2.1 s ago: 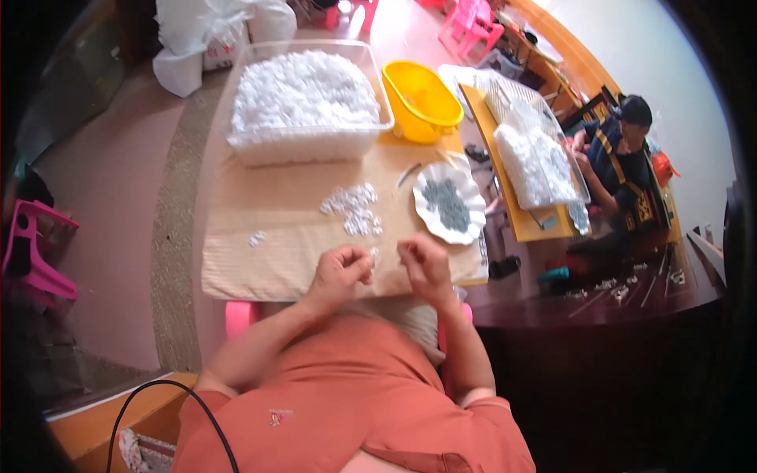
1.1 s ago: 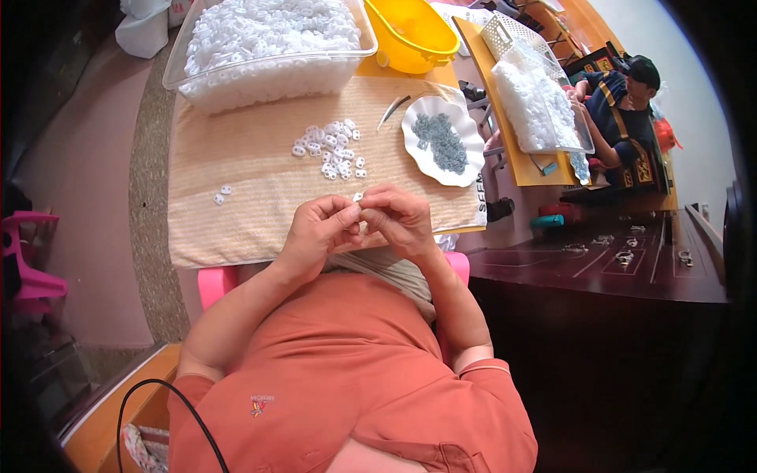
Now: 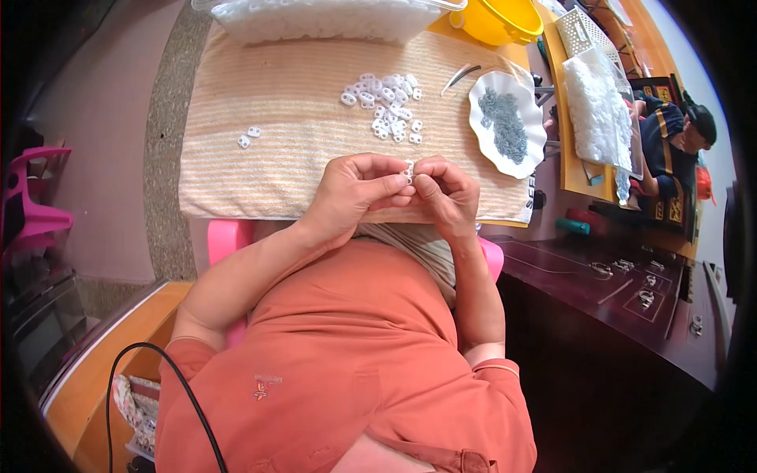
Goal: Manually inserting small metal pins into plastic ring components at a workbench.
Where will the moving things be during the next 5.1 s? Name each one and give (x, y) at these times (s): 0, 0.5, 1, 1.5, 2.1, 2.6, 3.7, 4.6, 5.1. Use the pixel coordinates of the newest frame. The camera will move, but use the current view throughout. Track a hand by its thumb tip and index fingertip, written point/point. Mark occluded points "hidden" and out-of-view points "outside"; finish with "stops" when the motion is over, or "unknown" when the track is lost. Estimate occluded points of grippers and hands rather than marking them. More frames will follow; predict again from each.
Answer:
white oval two-hole plastic shell: (405, 114) (405, 114) (405, 114) (405, 114) (405, 114) (405, 114) (405, 114) (402, 114) (418, 127)
right hand: (417, 178)/(416, 173) (417, 179)/(414, 177) (412, 184)/(410, 183) (415, 179)/(411, 180) (417, 178)/(409, 183) (421, 180)/(412, 172) (427, 136)/(429, 127) (407, 120)/(410, 111) (424, 132)/(421, 121)

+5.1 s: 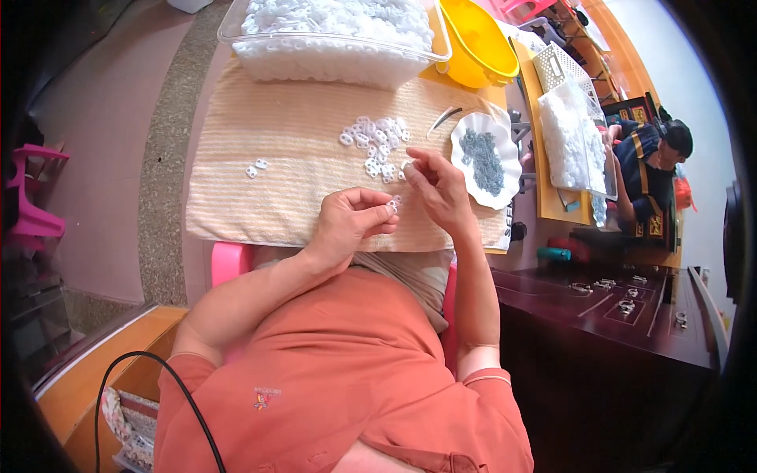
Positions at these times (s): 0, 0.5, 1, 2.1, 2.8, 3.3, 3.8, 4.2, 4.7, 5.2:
white oval two-hole plastic shell: (407, 166) (417, 181) (414, 192) (404, 201) (403, 203) stops
right hand: (411, 170)/(409, 160) (414, 190)/(414, 172) (413, 200)/(411, 180) (409, 215)/(404, 194) (407, 218)/(402, 195) stops

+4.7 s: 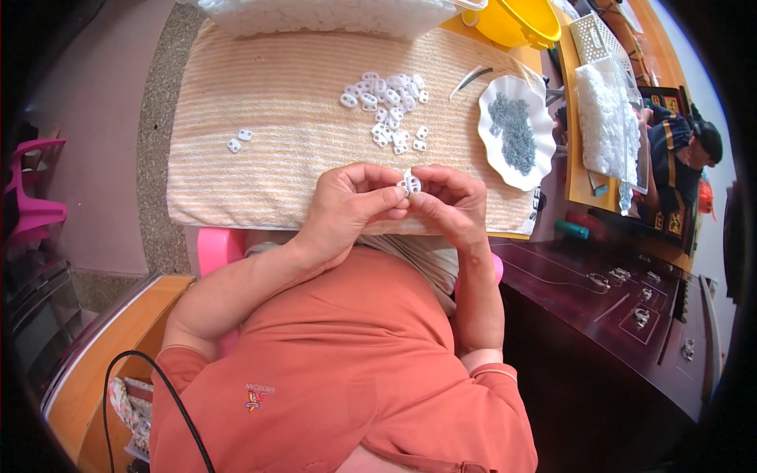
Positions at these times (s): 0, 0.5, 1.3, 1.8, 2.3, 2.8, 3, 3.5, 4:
white oval two-hole plastic shell: (413, 184) (413, 185) (413, 190) (415, 192) (416, 200) (413, 207) (413, 199) (413, 206) (416, 214)
left hand: (398, 189)/(400, 181) (396, 189)/(399, 181) (399, 193)/(401, 185) (403, 195)/(405, 188) (407, 202)/(404, 199) (410, 209)/(406, 208) (409, 203)/(405, 202) (406, 199)/(402, 201) (409, 211)/(402, 210)
right hand: (415, 198)/(413, 170) (413, 200)/(413, 172) (416, 204)/(413, 177) (419, 205)/(414, 179) (419, 212)/(415, 187) (415, 216)/(410, 191) (416, 215)/(409, 188) (413, 216)/(405, 192) (413, 228)/(407, 203)

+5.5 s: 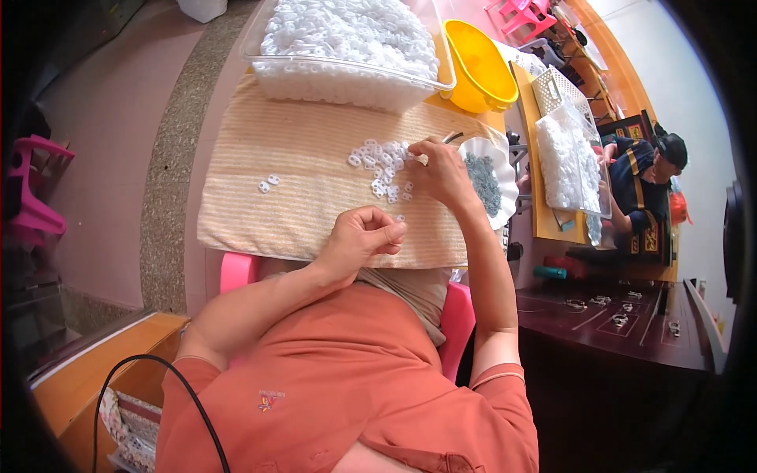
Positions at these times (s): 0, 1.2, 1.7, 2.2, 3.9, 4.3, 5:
small white plastic ring insert: (399, 220) (404, 226) (406, 234) stops
right hand: (415, 161)/(414, 150) (411, 228)/(400, 222) (461, 197)/(463, 189) (477, 179)/(474, 172) (472, 185)/(470, 186) stops

